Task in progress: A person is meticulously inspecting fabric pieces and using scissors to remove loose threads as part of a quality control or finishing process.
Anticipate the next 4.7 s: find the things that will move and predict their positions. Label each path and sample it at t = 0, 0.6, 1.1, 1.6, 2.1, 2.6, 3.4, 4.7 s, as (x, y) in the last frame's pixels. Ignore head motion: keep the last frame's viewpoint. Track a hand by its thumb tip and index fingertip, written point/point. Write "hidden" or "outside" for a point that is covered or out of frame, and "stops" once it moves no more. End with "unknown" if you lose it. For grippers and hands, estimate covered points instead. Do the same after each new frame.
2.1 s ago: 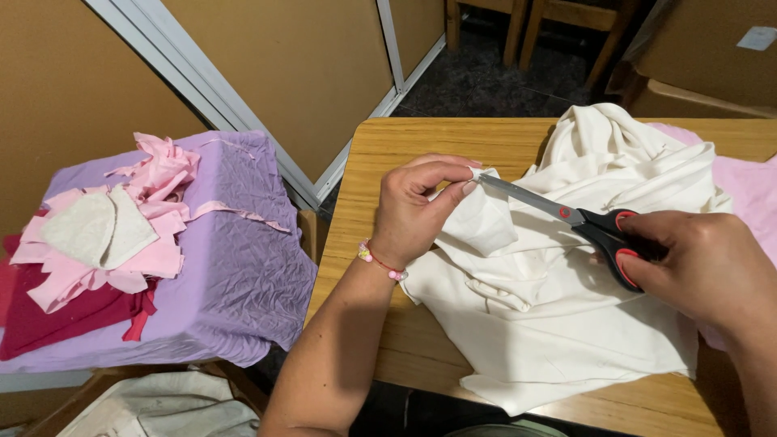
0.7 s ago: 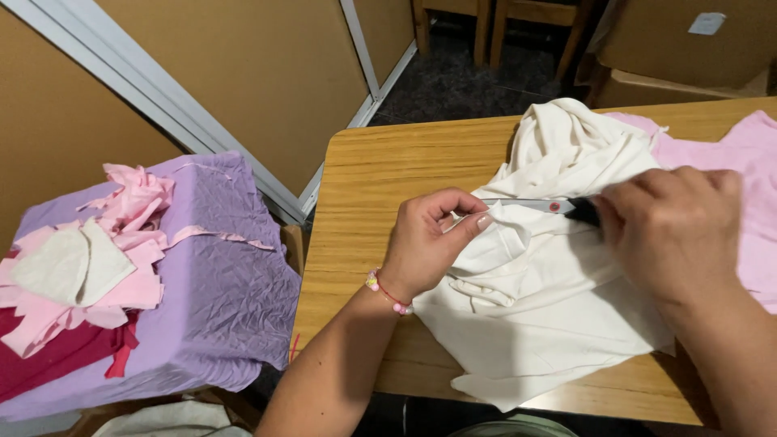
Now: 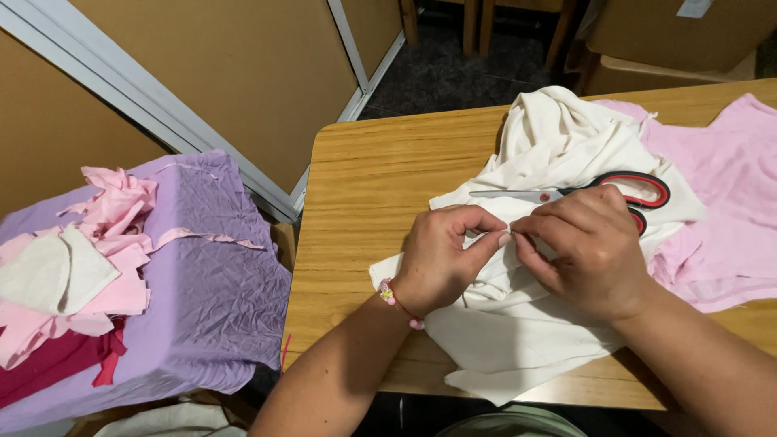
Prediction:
black and red scissors: (568, 194) (568, 194) (568, 194) (568, 194) (568, 194) (568, 194) (568, 194) (665, 215)
left hand: (504, 233)/(504, 236) (500, 226)/(501, 230) (505, 239)/(506, 241) (504, 233)/(504, 242) (505, 239)/(506, 244) (507, 240)/(508, 245) (501, 232)/(500, 231) (485, 215)/(486, 214)
right hand: (516, 230)/(522, 229) (535, 229)/(527, 226) (548, 225)/(547, 237) (519, 248)/(517, 233) (538, 226)/(537, 222) (522, 239)/(520, 234) (518, 235)/(522, 235) (560, 224)/(516, 199)

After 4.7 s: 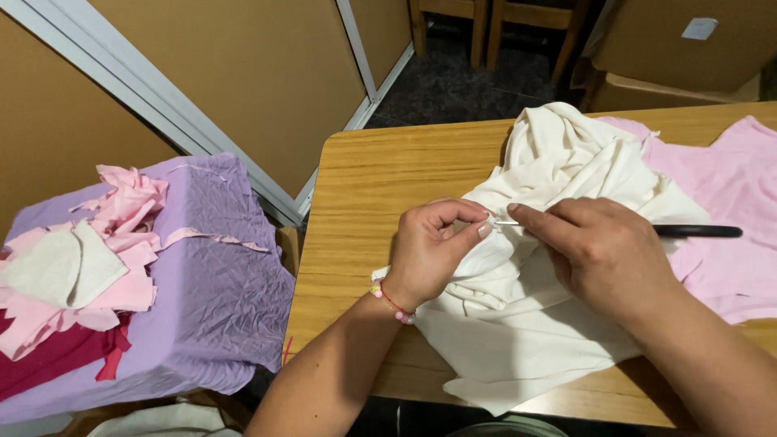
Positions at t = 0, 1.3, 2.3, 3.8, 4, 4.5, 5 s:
black and red scissors: (662, 231) (647, 247) (653, 252) (647, 259) (647, 258) (656, 257) (640, 257)
left hand: (487, 225)/(488, 224) (490, 228)/(490, 227) (494, 233)/(493, 233) (497, 237)/(497, 238) (497, 238)/(496, 239) (498, 239)/(497, 239) (502, 245)/(501, 249)
right hand: (560, 236)/(518, 210) (549, 238)/(518, 219) (529, 236)/(527, 229) (529, 240)/(523, 229) (530, 243)/(521, 229) (535, 238)/(527, 225) (517, 243)/(517, 238)

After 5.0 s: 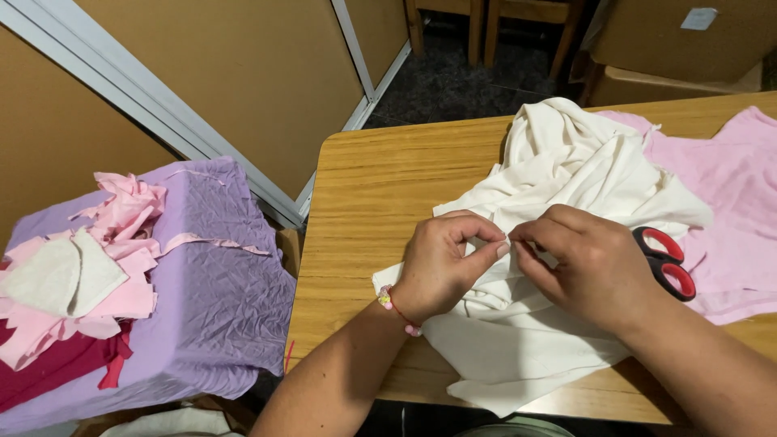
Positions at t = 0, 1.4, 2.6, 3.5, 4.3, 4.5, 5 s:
black and red scissors: (643, 255) (660, 251) (649, 244) stops
right hand: (518, 243)/(517, 238) (540, 250)/(514, 234) (538, 244)/(531, 241) (535, 246)/(528, 238) (526, 246)/(518, 234) (520, 249)/(516, 236) (526, 245)/(527, 235)

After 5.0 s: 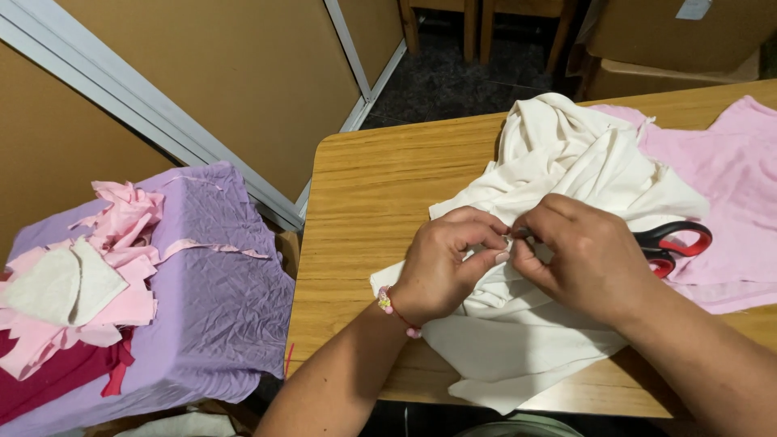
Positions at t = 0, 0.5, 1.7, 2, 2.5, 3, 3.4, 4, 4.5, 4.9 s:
black and red scissors: (645, 242) (648, 237) (645, 241) (659, 249) (656, 248) (658, 254) (655, 256) (648, 257) (646, 262) (554, 262)
left hand: (502, 251)/(505, 252) (509, 247)/(507, 243) (503, 243)/(500, 248) (496, 236)/(494, 239) (493, 236)/(494, 243) (495, 237)/(495, 247) (496, 237)/(495, 239) (497, 237)/(493, 241) (501, 241)/(505, 241) (456, 200)/(461, 189)
right hand: (521, 242)/(522, 232) (525, 240)/(524, 229) (520, 238)/(522, 228) (545, 228)/(519, 181) (534, 242)/(528, 235) (539, 247)/(535, 239) (534, 241)/(533, 232) (536, 236)/(523, 229) (515, 260)/(513, 226) (510, 280)/(514, 280)

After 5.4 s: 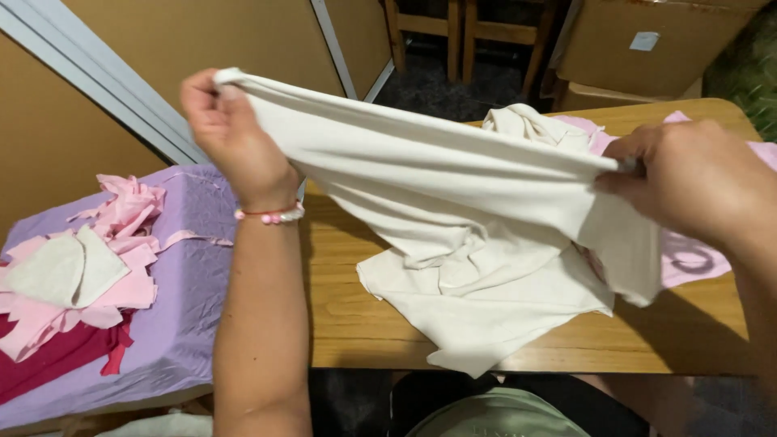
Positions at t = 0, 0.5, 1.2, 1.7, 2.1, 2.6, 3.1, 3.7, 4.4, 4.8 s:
black and red scissors: (631, 165) (701, 199) (676, 148) hidden hidden hidden hidden (679, 190) (655, 196) (592, 225)
large white fabric piece: (467, 218) (469, 202) (479, 169) (453, 218) (450, 269) (425, 261) (420, 256) (408, 255) (403, 252) (398, 250)
left hand: (227, 87)/(227, 80) (239, 99)/(243, 102) (228, 54)/(235, 64) (127, 266)/(128, 264) (255, 298)/(259, 300) (555, 292)/(526, 287) (532, 259)/(495, 274) (506, 228)/(489, 244) (496, 226)/(484, 239) (488, 225)/(485, 234)
right hand: (607, 182)/(608, 173) (657, 111)/(653, 119) (679, 49)/(638, 33) (720, 245)/(720, 263) (690, 326)/(681, 316) (563, 271)/(559, 257) (546, 278)/(558, 285) (691, 144)/(693, 129) (614, 240)/(592, 219) (578, 291)/(564, 259)

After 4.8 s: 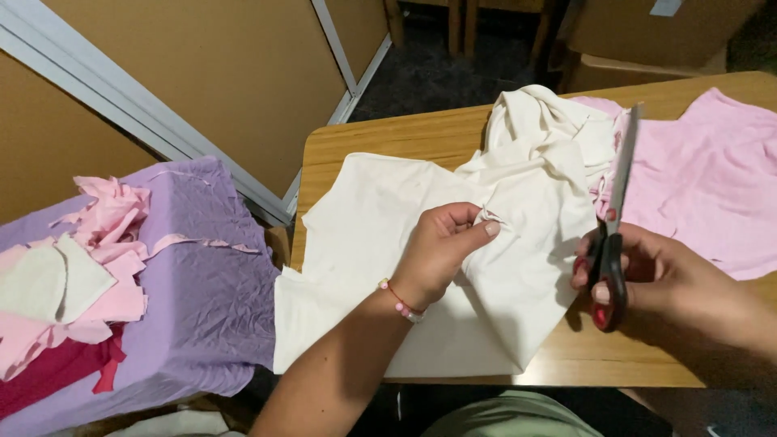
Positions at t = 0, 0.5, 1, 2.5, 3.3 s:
black and red scissors: (612, 222) (575, 255) (572, 259) (564, 259) (674, 183)
right hand: (595, 295)/(580, 259) (593, 313)/(583, 261) (594, 314)/(587, 269) (577, 312)/(577, 282) (686, 228)/(721, 213)

